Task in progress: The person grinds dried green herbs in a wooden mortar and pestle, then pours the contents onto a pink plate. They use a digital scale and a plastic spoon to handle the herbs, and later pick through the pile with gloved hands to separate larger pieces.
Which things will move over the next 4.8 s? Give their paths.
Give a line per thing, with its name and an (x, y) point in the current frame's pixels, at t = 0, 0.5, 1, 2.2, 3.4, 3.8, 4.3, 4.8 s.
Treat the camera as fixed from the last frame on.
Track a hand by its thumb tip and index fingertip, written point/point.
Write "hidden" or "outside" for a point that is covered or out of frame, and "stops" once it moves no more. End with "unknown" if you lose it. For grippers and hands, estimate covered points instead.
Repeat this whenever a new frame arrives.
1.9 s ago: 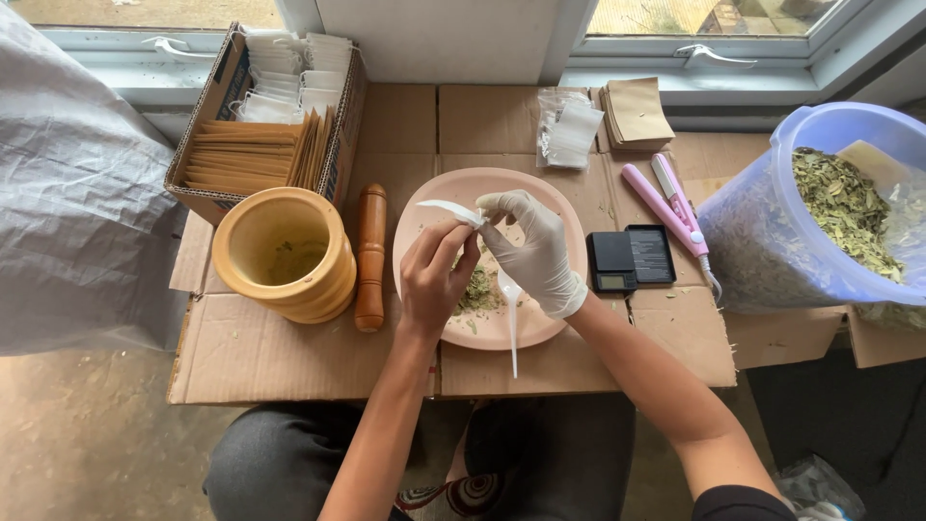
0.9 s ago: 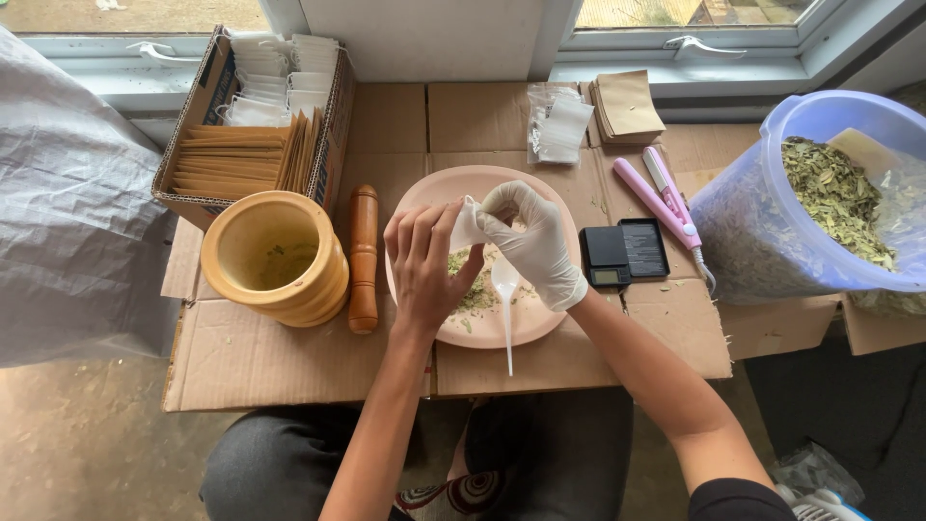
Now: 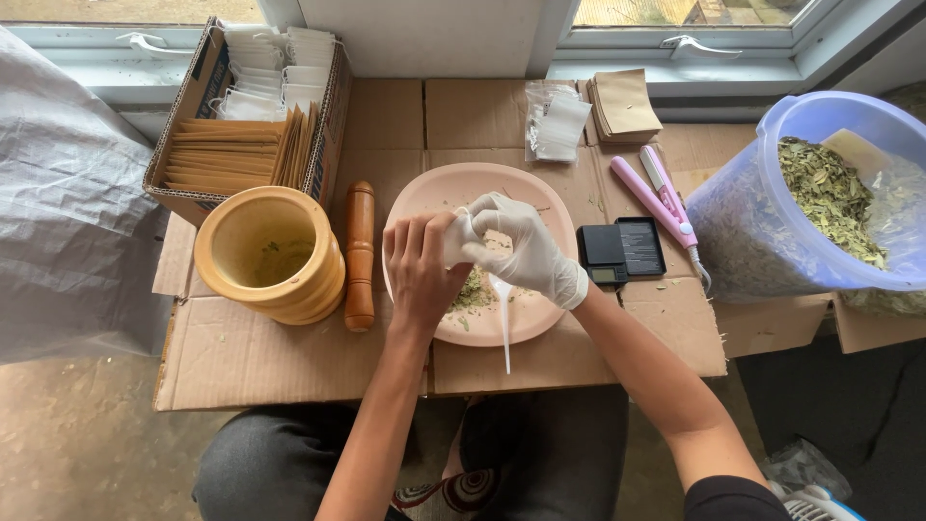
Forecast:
white empty tea bag: (457, 236) (456, 227) (467, 226) (466, 236) (471, 234) (467, 235) (460, 253) (437, 273)
left hand: (472, 240)/(454, 213) (472, 234)/(449, 206) (478, 234)/(459, 200) (485, 241)/(468, 206) (478, 246)/(463, 201) (447, 271)/(437, 203) (472, 290)/(448, 231) (458, 280)/(438, 241)
right hand: (456, 246)/(474, 246) (461, 228)/(456, 231) (450, 246)/(451, 236) (459, 221)/(437, 233) (500, 207)/(436, 236) (519, 203)/(490, 223) (472, 247)/(455, 248) (467, 260)/(452, 258)

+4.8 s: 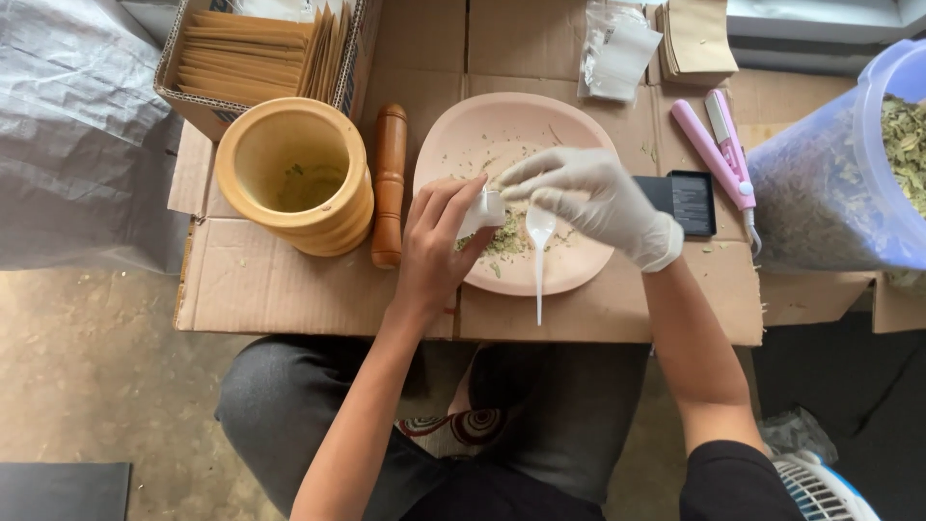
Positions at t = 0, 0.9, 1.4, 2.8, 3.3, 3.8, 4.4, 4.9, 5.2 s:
white plastic spoon: (540, 260) (534, 237) (546, 240) (558, 237) stops
left hand: (500, 222)/(485, 176) (498, 227)/(470, 182) (501, 209)/(470, 158) (455, 215)/(462, 204) (471, 218)/(474, 217) (464, 205)/(484, 196) (472, 254)/(463, 254) (468, 253)/(459, 246) (476, 242)/(456, 248)
right hand: (521, 201)/(503, 197) (537, 253)/(553, 253) (555, 258)/(564, 248) (485, 208)/(482, 190) (488, 218)/(491, 210) (497, 200)/(492, 195) (500, 195)/(496, 193) (500, 242)/(503, 235) (493, 261)/(495, 253)

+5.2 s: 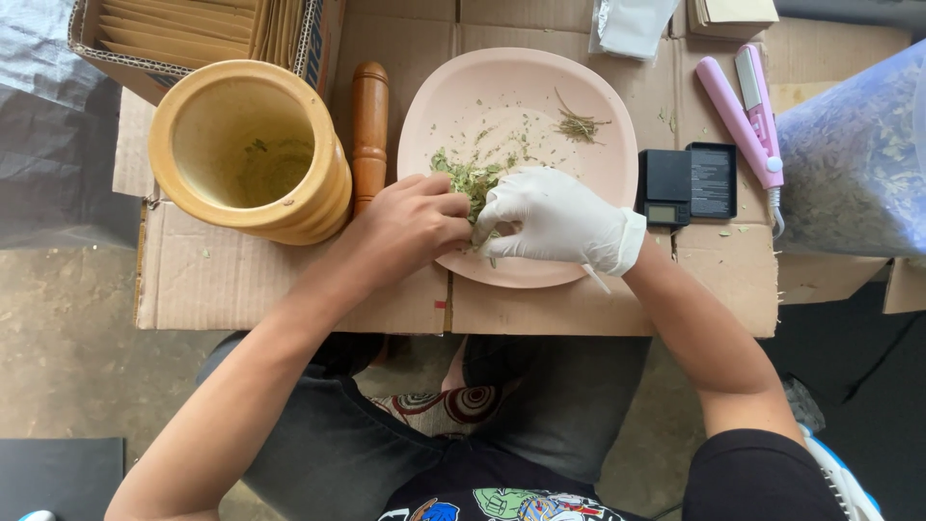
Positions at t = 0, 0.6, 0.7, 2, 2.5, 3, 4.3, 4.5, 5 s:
left hand: (469, 230)/(447, 236) (476, 211)/(462, 210) (478, 205)/(466, 206) (457, 198)/(465, 179) (459, 201)/(460, 192) (461, 193)/(467, 191) (468, 190)/(475, 189) (465, 188)/(468, 191) (458, 185)/(458, 186)
right hand: (488, 250)/(490, 242) (488, 221)/(495, 222) (492, 216)/(491, 218) (591, 98)/(584, 76) (494, 193)/(491, 187) (486, 188)/(480, 186) (486, 190)/(481, 187) (486, 191)/(483, 188) (491, 179)/(483, 179)

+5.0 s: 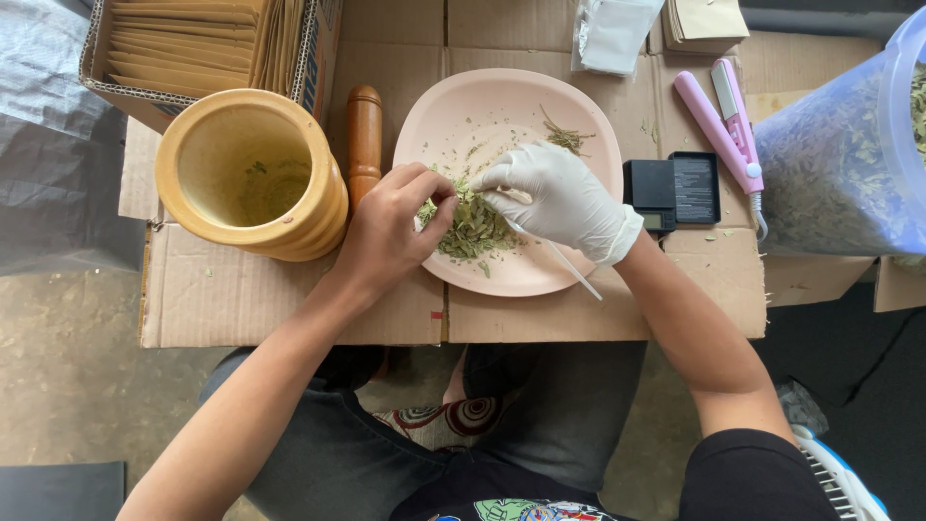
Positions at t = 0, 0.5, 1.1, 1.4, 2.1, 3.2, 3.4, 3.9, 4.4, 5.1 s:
right hand: (482, 194)/(473, 194) (479, 205)/(476, 194) (474, 195)/(476, 196) (471, 194)/(470, 192) (471, 192)/(469, 189) (478, 195)/(474, 191) (474, 187)/(472, 178) (560, 118)/(549, 98) (585, 115)/(559, 99) (471, 201)/(481, 189)

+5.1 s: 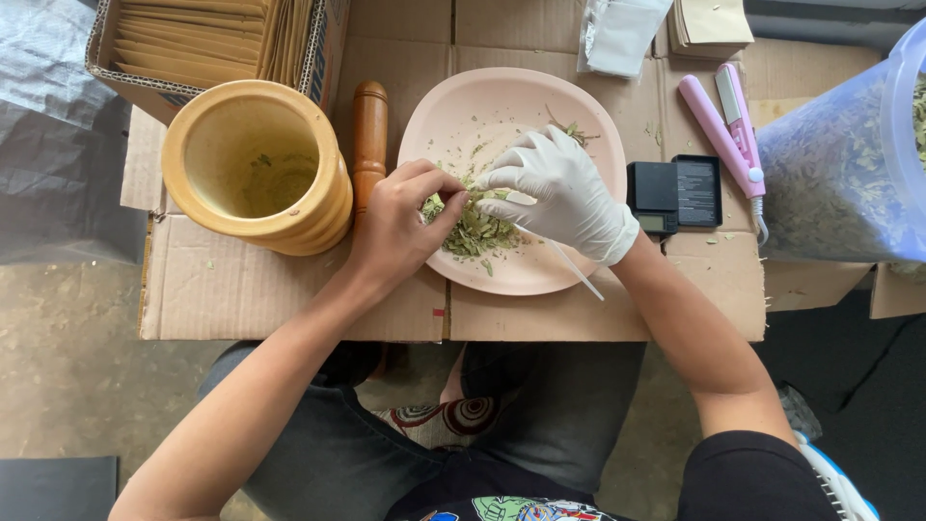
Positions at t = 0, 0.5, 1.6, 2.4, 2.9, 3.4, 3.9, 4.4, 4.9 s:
right hand: (476, 199)/(487, 188) (480, 193)/(480, 195) (580, 97)/(578, 90) (481, 195)/(482, 193) (486, 194)/(483, 191) (483, 198)/(487, 195) (482, 200)/(485, 193) (482, 199)/(486, 194) (488, 193)/(487, 190)

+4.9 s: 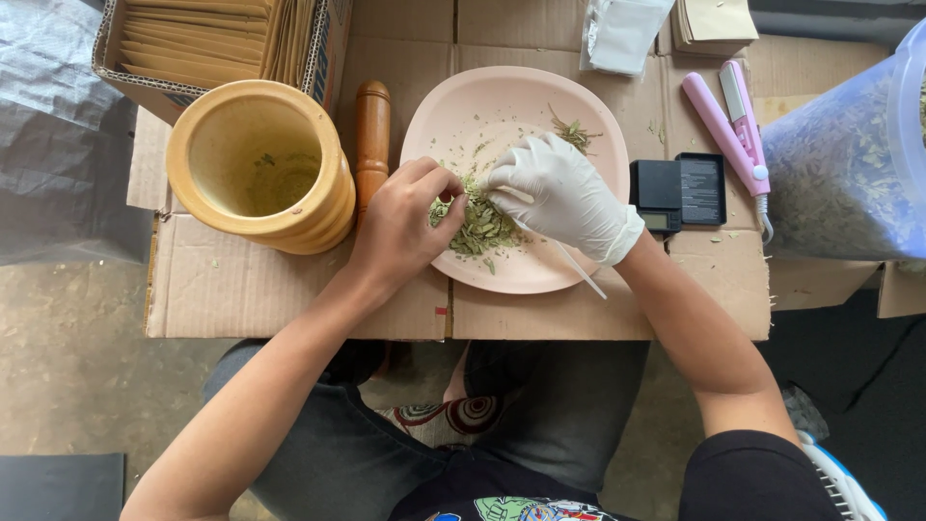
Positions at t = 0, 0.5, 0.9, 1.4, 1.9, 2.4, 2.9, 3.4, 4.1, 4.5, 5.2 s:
left hand: (459, 197)/(456, 200) (468, 201)/(464, 200) (470, 203)/(462, 193) (438, 193)/(450, 187) (455, 212)/(460, 204) (453, 199)/(460, 193) (453, 215)/(456, 196) (458, 200)/(460, 200) stops
right hand: (491, 191)/(490, 188) (486, 197)/(485, 193) (560, 134)/(564, 125) (593, 108)/(585, 106) (484, 219)/(477, 198) (488, 197)/(482, 193) (489, 194)/(487, 188) (486, 193)/(489, 187) (485, 196)/(489, 191) (489, 191)/(491, 186) (490, 182)/(482, 170)

